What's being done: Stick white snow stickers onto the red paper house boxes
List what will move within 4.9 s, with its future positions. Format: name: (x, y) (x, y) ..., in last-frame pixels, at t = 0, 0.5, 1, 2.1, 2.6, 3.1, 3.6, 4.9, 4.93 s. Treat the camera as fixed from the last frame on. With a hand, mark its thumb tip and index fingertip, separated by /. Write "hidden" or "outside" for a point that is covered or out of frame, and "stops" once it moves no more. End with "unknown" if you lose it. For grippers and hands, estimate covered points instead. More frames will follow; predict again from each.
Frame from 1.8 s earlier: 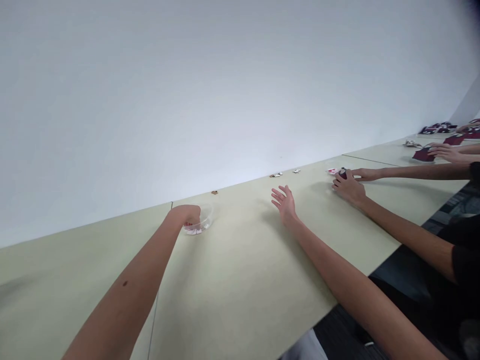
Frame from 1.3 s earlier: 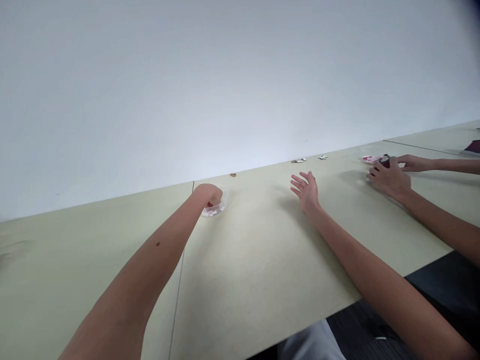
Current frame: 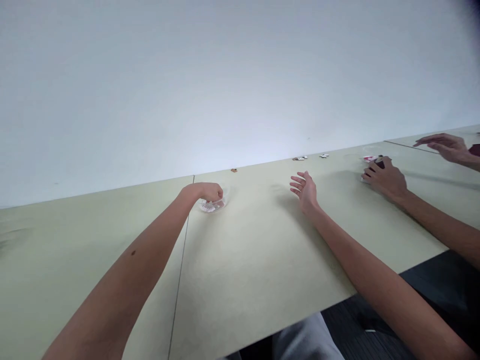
red paper house box: (379, 164) (379, 164) (319, 173) (250, 207) (249, 211) (249, 212) (250, 215) (79, 241) (37, 236)
small white and pink striped sticker: hidden (216, 173) (260, 213) (244, 212) (244, 212) (246, 213) (260, 225) hidden hidden
left hand: (219, 205)/(219, 204) (228, 174)/(227, 173) (261, 212)/(261, 215) (244, 210)/(242, 211) (244, 210)/(243, 212) (245, 210)/(242, 210) (259, 228)/(250, 201) (99, 211)/(82, 202) (105, 210)/(91, 201)
right hand: (307, 170)/(298, 174) (291, 174)/(292, 171) (317, 168)/(329, 158) (259, 206)/(256, 191) (260, 207)/(256, 194) (259, 209)/(256, 195) (266, 211)/(248, 191) (266, 205)/(260, 186) (266, 205)/(260, 186)

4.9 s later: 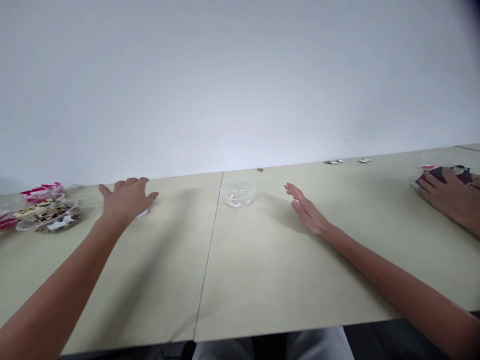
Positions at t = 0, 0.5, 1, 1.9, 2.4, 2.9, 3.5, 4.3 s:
small white and pink striped sticker: hidden hidden hidden hidden hidden (277, 179) (252, 207) (254, 212)
left hand: (158, 191)/(149, 183) (203, 205)/(201, 201) (202, 187)/(203, 188) (256, 166)/(262, 168) (286, 153)/(290, 157) (293, 171)/(294, 174) (254, 212)/(258, 209) (254, 217)/(259, 212)
right hand: (293, 203)/(288, 185) (292, 203)/(288, 187) (294, 193)/(287, 190) (313, 175)/(284, 176) (313, 171)/(284, 177) (288, 177)/(273, 186) (266, 199)/(267, 206) (259, 215)/(257, 218)

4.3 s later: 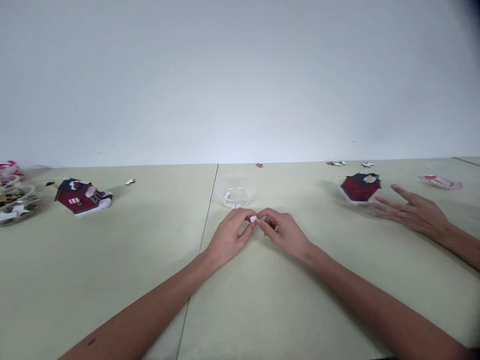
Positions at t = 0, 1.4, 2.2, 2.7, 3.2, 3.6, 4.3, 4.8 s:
red paper house box: (361, 188) (272, 204) (264, 215) (264, 215) (264, 214) (264, 214) (264, 215) (264, 221)
small white and pink striped sticker: (253, 219) (250, 215) (250, 218) (251, 218) (253, 217) (252, 217) (254, 218) (259, 227)
left hand: (254, 225)/(259, 219) (252, 217)/(251, 214) (250, 222)/(251, 219) (250, 224)/(254, 220) (250, 223)/(256, 218) (250, 223)/(253, 217) (252, 223)/(253, 216) (260, 232)/(250, 202)
right hand: (259, 223)/(256, 225) (267, 216)/(276, 185) (257, 222)/(265, 193) (257, 224)/(266, 193) (257, 223)/(266, 192) (258, 222)/(266, 192) (259, 223)/(265, 193) (265, 227)/(266, 202)

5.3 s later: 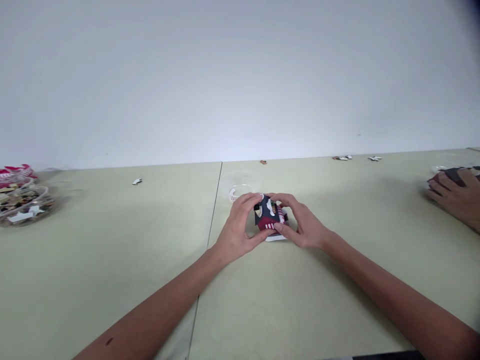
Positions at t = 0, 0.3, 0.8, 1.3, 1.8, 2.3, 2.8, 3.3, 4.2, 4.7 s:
red paper house box: (270, 216) (271, 216) (265, 220) (266, 220) (268, 223) (266, 224) (225, 228) (109, 211) (96, 203) (96, 203)
red paper house box: (455, 178) (455, 178) (455, 178) (455, 178) (455, 178) (455, 178) (455, 178) (455, 178) (455, 178) (367, 180)
small white and pink striped sticker: (269, 226) (269, 226) (272, 227) (274, 228) (276, 230) (275, 233) (229, 232) (178, 221) (95, 203) (95, 203)
left hand: (271, 232)/(264, 198) (271, 232)/(266, 203) (271, 235)/(274, 206) (269, 230)/(269, 198) (270, 230)/(269, 202) (270, 230)/(270, 201) (231, 219)/(230, 198) (136, 184)/(122, 178) (248, 204)/(246, 200) (263, 170)/(263, 171)
right hand: (275, 227)/(270, 198) (275, 226)/(271, 199) (270, 232)/(267, 203) (274, 224)/(266, 197) (278, 218)/(267, 208) (279, 220)/(269, 210) (291, 202)/(284, 193) (341, 174)/(338, 171) (429, 169)/(479, 148) (364, 176)/(379, 167)

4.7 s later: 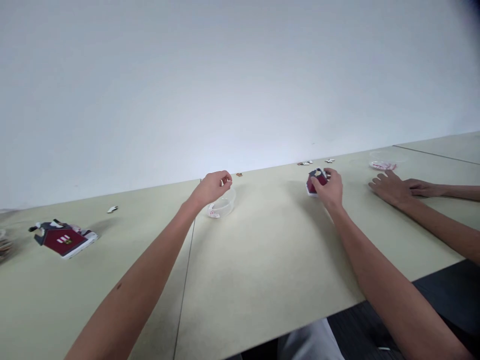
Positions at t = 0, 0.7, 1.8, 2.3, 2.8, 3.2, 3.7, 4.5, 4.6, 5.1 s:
red paper house box: (317, 181) (253, 197) (252, 200) (251, 201) (251, 201) (251, 201) (252, 203) (244, 214) (242, 215) (239, 218)
small white and pink striped sticker: (224, 182) (247, 207) (246, 205) (246, 205) (246, 207) (247, 206) (250, 207) (248, 215) (246, 214) (244, 216)
left hand: (230, 184)/(232, 185) (251, 209)/(254, 209) (248, 205)/(249, 206) (250, 206)/(247, 208) (251, 206)/(247, 210) (251, 206)/(250, 213) (252, 208)/(245, 207) (256, 217)/(247, 192) (255, 218)/(248, 193) (255, 218)/(251, 199)
right hand: (314, 178)/(324, 170) (255, 208)/(255, 188) (252, 210)/(255, 182) (250, 211)/(254, 183) (251, 212)/(256, 185) (252, 210)/(255, 186) (255, 212)/(260, 186) (255, 219)/(256, 196) (254, 218)/(255, 197) (255, 218)/(249, 196)

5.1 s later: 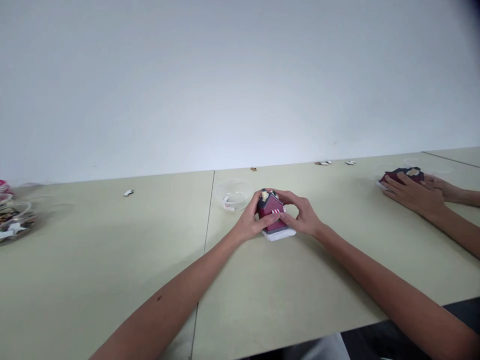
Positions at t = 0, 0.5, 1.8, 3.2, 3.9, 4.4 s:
red paper house box: (273, 214) (274, 215) (151, 219) (81, 207) stops
small white and pink striped sticker: (275, 212) (276, 211) (155, 219) (82, 205) stops
left hand: (280, 215)/(275, 194) (279, 215)/(266, 185) (154, 218)/(140, 202) (289, 182)/(292, 176) (238, 190)/(240, 191) (239, 189)/(242, 187)
right hand: (278, 215)/(273, 191) (279, 215)/(274, 192) (297, 183)/(285, 188) (331, 173)/(316, 175) (328, 176)/(311, 177) (324, 177)/(308, 177)

